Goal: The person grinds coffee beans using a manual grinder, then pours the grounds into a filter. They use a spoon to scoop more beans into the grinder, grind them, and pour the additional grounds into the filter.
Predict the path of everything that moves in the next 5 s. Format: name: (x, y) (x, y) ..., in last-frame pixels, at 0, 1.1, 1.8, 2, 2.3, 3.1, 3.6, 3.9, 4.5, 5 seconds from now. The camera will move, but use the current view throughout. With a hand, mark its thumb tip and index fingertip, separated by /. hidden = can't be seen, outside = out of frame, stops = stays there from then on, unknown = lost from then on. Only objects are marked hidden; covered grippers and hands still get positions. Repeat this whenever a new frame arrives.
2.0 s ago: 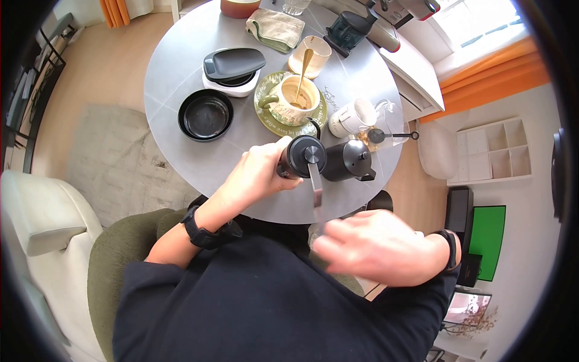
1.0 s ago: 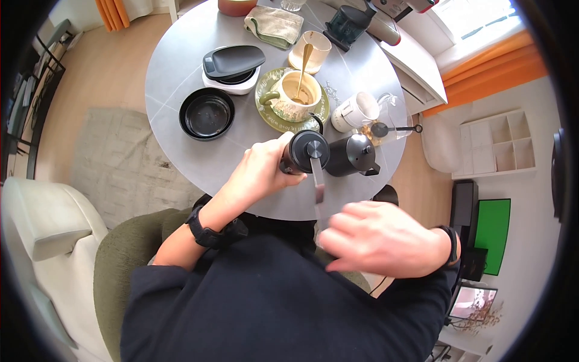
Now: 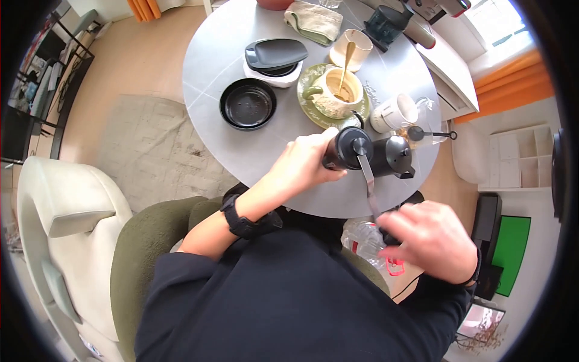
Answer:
left hand: (340, 173)/(342, 138) (346, 173)/(342, 146) (347, 172)/(340, 147) (349, 173)/(342, 148) (350, 172)/(344, 148) (349, 173)/(345, 161) (343, 174)/(335, 155) (343, 174)/(339, 150) (345, 171)/(338, 153) (343, 173)/(339, 142)
right hand: (386, 255)/(394, 230) (402, 235)/(419, 213) (288, 82)/(304, 60) (351, 70)/(363, 54) (417, 142)/(428, 121) (321, 199)/(321, 184) (340, 73)/(338, 57) (414, 126)/(416, 110) (373, 262)/(389, 235) (280, 81)/(294, 54)

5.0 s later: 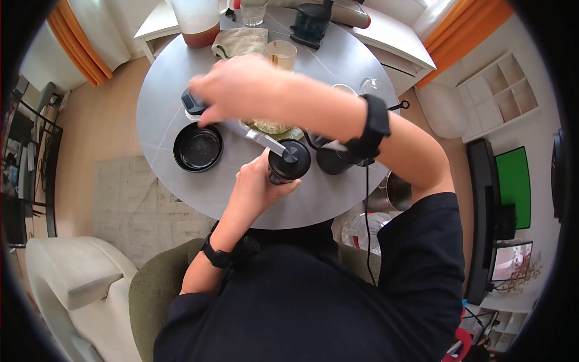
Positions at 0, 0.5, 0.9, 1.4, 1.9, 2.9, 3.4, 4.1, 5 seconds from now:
black manual coffee grinder: (289, 162) (289, 161) (286, 158) (290, 160) (286, 162) (289, 160) (278, 182) (286, 160) (290, 158)
right hand: (205, 125)/(211, 95) (370, 207)/(382, 178) (252, 249)/(239, 231) (302, 92)/(308, 74) (337, 262)/(324, 235) (366, 188)/(374, 160) (193, 183)/(190, 159) (357, 239)/(359, 213) (335, 111)/(350, 98)

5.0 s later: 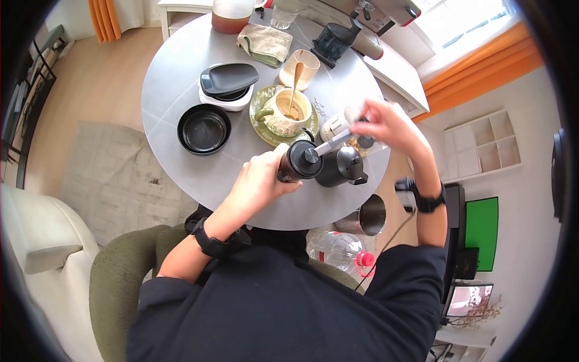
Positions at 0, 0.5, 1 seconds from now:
right hand: (352, 129)/(365, 121) (268, 255)/(263, 227) (330, 104)/(344, 93)

